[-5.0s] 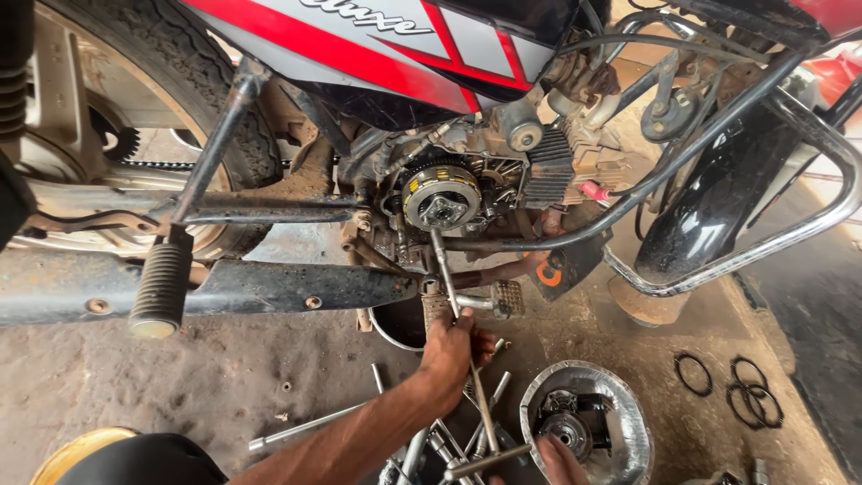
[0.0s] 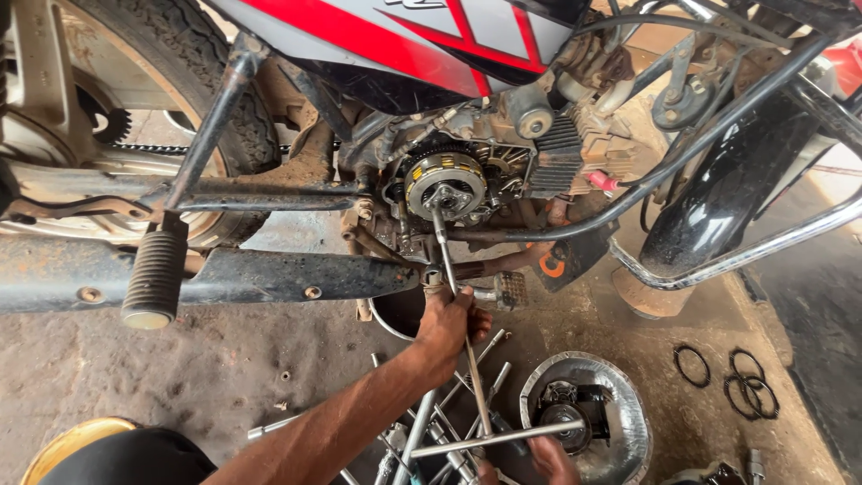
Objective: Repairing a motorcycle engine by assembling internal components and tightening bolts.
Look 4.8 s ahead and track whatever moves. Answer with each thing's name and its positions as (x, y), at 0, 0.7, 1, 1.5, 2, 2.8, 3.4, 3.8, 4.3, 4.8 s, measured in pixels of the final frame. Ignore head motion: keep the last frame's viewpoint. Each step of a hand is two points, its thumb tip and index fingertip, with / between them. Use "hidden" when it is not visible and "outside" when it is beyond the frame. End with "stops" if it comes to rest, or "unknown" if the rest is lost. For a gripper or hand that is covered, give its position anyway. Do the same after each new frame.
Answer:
T-handle socket wrench: (466, 339) (486, 331) (494, 331) (496, 333) (496, 338) (493, 335) (493, 337) (489, 342) (459, 333) (452, 338)
left hand: (467, 288)/(476, 299) (488, 280)/(499, 297) (497, 301)/(511, 317) (493, 296)/(504, 312) (492, 286)/(501, 300) (493, 289)/(498, 291) (492, 296)/(476, 288) (487, 302)/(498, 312) (449, 283)/(466, 293) (451, 293)/(465, 305)
right hand: (498, 463)/(507, 446) (490, 394)/(471, 389) (510, 382)/(486, 392) unknown

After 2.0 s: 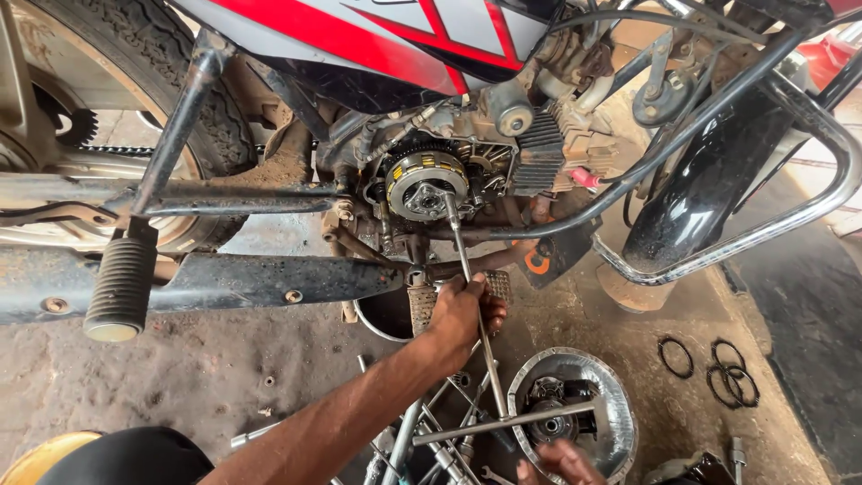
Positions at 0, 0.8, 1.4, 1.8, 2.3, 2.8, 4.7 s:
T-handle socket wrench: (481, 327) (478, 325) (478, 327) (474, 331) (444, 323) (438, 329) (435, 332)
left hand: (477, 276)/(485, 289) (477, 279)/(483, 281) (476, 285)/(461, 278) (471, 291)/(482, 302) (433, 274)/(450, 283) (435, 284)/(450, 296) (437, 281)/(444, 289)
right hand: (526, 464)/(548, 441) (540, 465)/(508, 462) (513, 369)/(468, 374) (504, 391)/(473, 394) (457, 385)/(439, 385) (464, 369)/(436, 371) (465, 399)/(422, 416)

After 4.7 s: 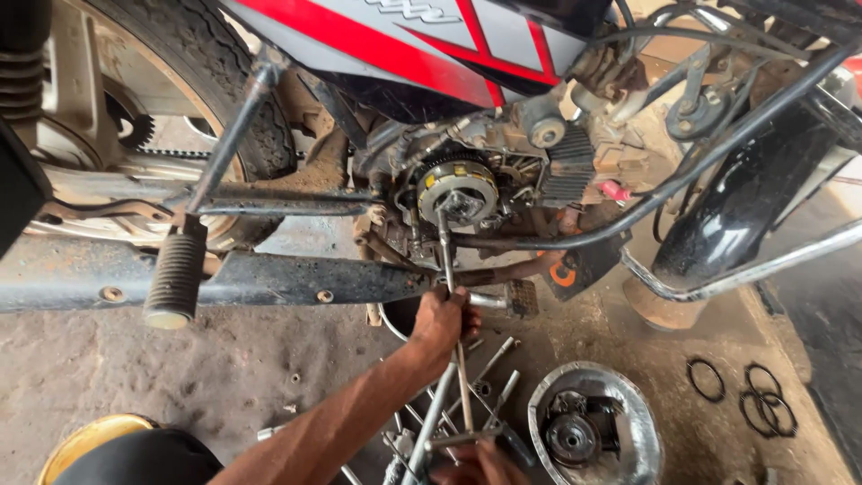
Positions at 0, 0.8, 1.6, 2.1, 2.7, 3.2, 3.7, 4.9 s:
T-handle socket wrench: (458, 339) (463, 340) (457, 336) (457, 335) (457, 337) (459, 336) (492, 348) (495, 337)
left hand: (461, 288)/(468, 297) (464, 287)/(471, 293) (459, 289)/(463, 292) (462, 289)/(466, 294) (461, 290)/(463, 286) (461, 284)/(461, 282) (494, 302)/(507, 312) (498, 300)/(514, 313)
right hand: (486, 408)/(442, 422) (473, 413)/(454, 419) (494, 380)/(444, 386) unknown

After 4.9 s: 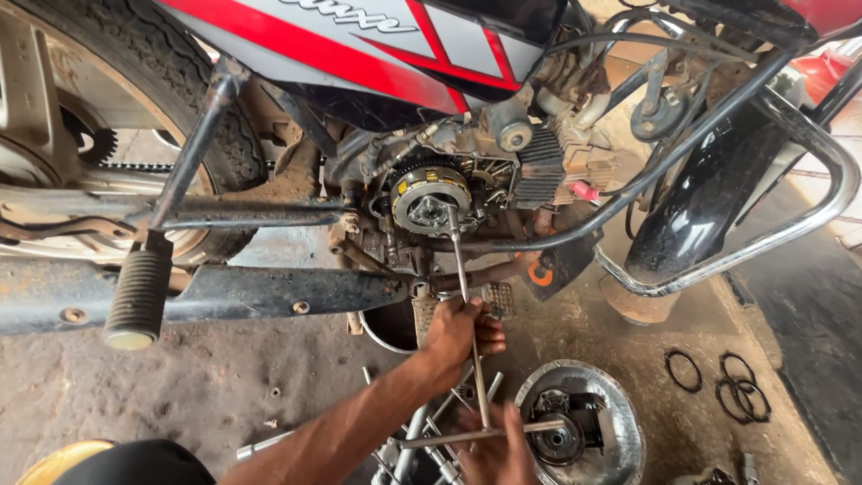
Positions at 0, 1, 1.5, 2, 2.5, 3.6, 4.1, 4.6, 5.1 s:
T-handle socket wrench: (474, 337) (479, 334) (484, 337) (496, 339) (487, 333) (482, 344) (456, 343) (439, 348) (435, 345)
left hand: (475, 299)/(491, 312) (481, 300)/(491, 305) (484, 299)/(492, 302) (488, 302)/(496, 308) (484, 299)/(494, 308) (483, 301)/(490, 303) (457, 309)/(466, 317) (438, 305)/(449, 316) (437, 306)/(448, 319)

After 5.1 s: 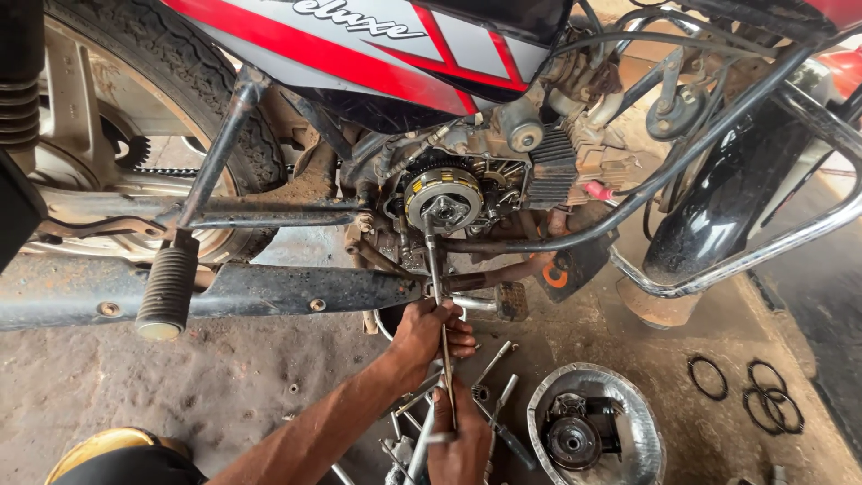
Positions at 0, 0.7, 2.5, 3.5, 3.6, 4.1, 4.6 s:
T-handle socket wrench: (444, 339) (448, 340) (472, 346) (468, 349) (469, 349) (464, 346) (475, 340)
left hand: (447, 301)/(458, 314) (453, 301)/(462, 313) (475, 326)/(483, 338) (467, 305)/(477, 311) (467, 303)/(475, 309) (465, 307)/(476, 310) (468, 301)/(484, 312)
right hand: (441, 391)/(446, 376) (477, 391)/(444, 395) (494, 460)/(554, 444) (509, 481)/(534, 469) (505, 481)/(530, 460) (441, 403)/(460, 388) (484, 406)/(479, 394)

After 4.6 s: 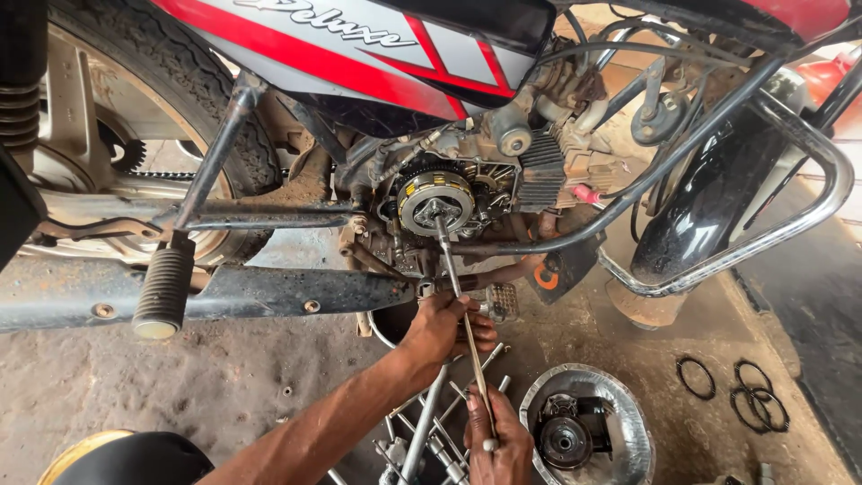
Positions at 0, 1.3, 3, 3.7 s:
T-handle socket wrench: (470, 337) (469, 334) (469, 329) (455, 301)
left hand: (463, 298)/(478, 309) (472, 305)/(483, 321) (462, 272)/(471, 283) (461, 282)/(473, 294)
right hand: (479, 400)/(474, 389) (519, 398)/(477, 403) (489, 460)/(534, 427) (460, 381)/(461, 362)

